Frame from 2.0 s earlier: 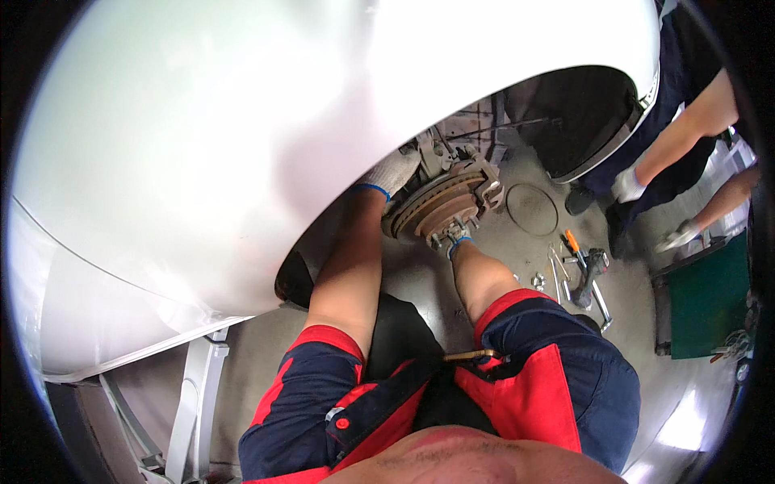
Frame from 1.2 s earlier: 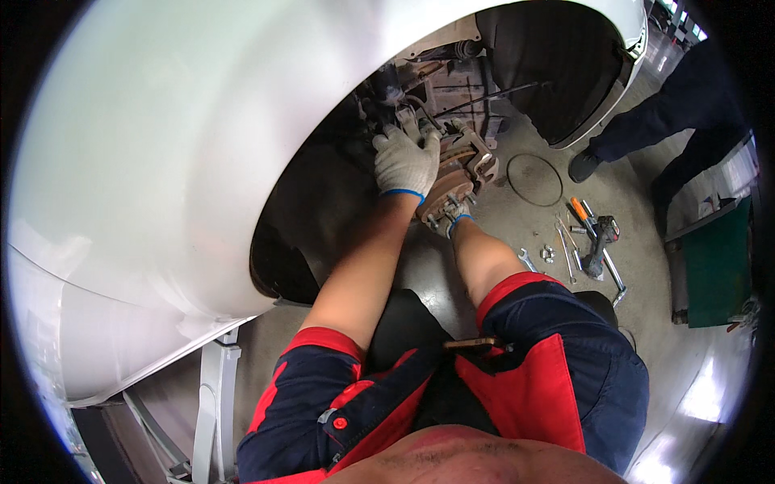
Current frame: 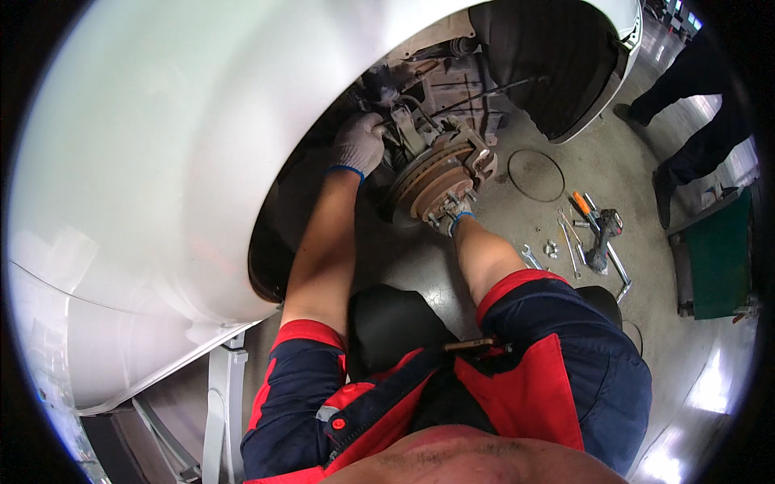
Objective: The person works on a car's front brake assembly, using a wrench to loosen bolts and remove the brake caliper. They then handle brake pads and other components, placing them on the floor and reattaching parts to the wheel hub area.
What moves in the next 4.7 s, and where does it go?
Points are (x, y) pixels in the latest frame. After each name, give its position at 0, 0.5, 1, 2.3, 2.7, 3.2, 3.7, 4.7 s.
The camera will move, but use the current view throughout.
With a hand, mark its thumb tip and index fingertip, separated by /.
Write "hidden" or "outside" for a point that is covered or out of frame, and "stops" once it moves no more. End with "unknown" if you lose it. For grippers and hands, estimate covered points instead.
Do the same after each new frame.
brake disc and hub assembly with caliper: (441, 184) (438, 184) (450, 193) (438, 188) (437, 184) (440, 187) (431, 189) (407, 190)
left hand: (383, 126)/(379, 119) (387, 126)/(380, 123) (375, 125)/(385, 134) (386, 118)/(389, 133) (414, 122)/(381, 121) (444, 165)/(386, 120) (444, 168)/(392, 124) (373, 120)/(389, 129)
right hand: (465, 192)/(445, 190) (464, 188)/(442, 189) (477, 194)/(453, 194) (471, 190)/(449, 190) (468, 187)/(446, 189) (464, 191)/(441, 193) (460, 197)/(436, 194) (442, 200)/(425, 198)

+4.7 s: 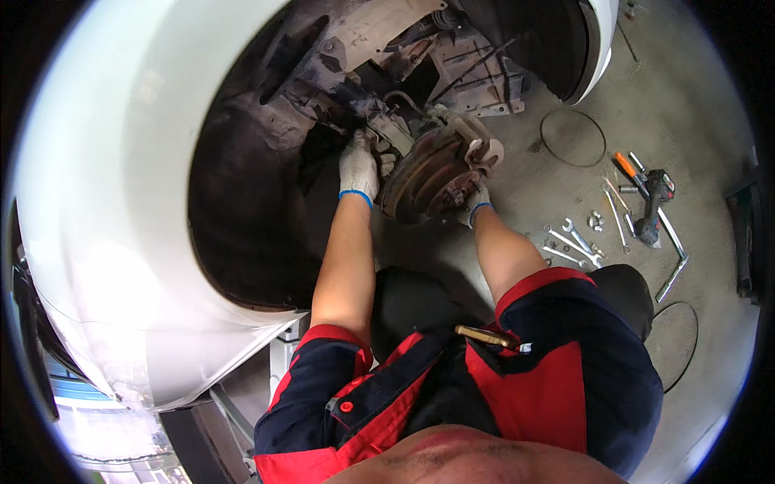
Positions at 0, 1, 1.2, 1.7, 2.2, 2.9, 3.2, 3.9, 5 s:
brake disc and hub assembly with caliper: (438, 173) (420, 180) (407, 178) (392, 182) (362, 174) (327, 188) (323, 196) stops
thick steel bolt: (597, 250) (597, 250) (597, 250) (597, 250) (597, 250) (570, 253) (557, 255) (472, 297) (448, 318)
left hand: (356, 130)/(378, 132) (353, 142)/(358, 139) (351, 134)/(365, 135) (337, 131)/(344, 132) (382, 113)/(355, 113) (346, 131)/(331, 123) (392, 130)/(371, 117) (471, 309)/(460, 312) (442, 321)/(435, 321)
right hand: (469, 181)/(452, 181) (375, 172)/(391, 153) (361, 176)/(372, 163) (483, 115)/(482, 113) (616, 222)/(619, 217) (585, 246)/(584, 243) (563, 260)/(567, 256) (529, 290)/(524, 287) (537, 298)/(537, 293)

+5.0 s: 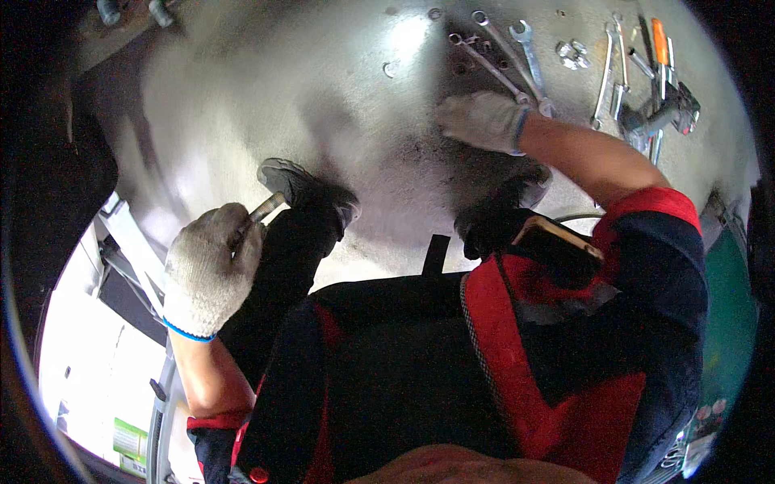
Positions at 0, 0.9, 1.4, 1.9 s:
brake disc and hub assembly with caliper: (121, 15) (121, 15) outside outside
right hand: (447, 135)/(450, 125) (521, 64)/(525, 44) unknown

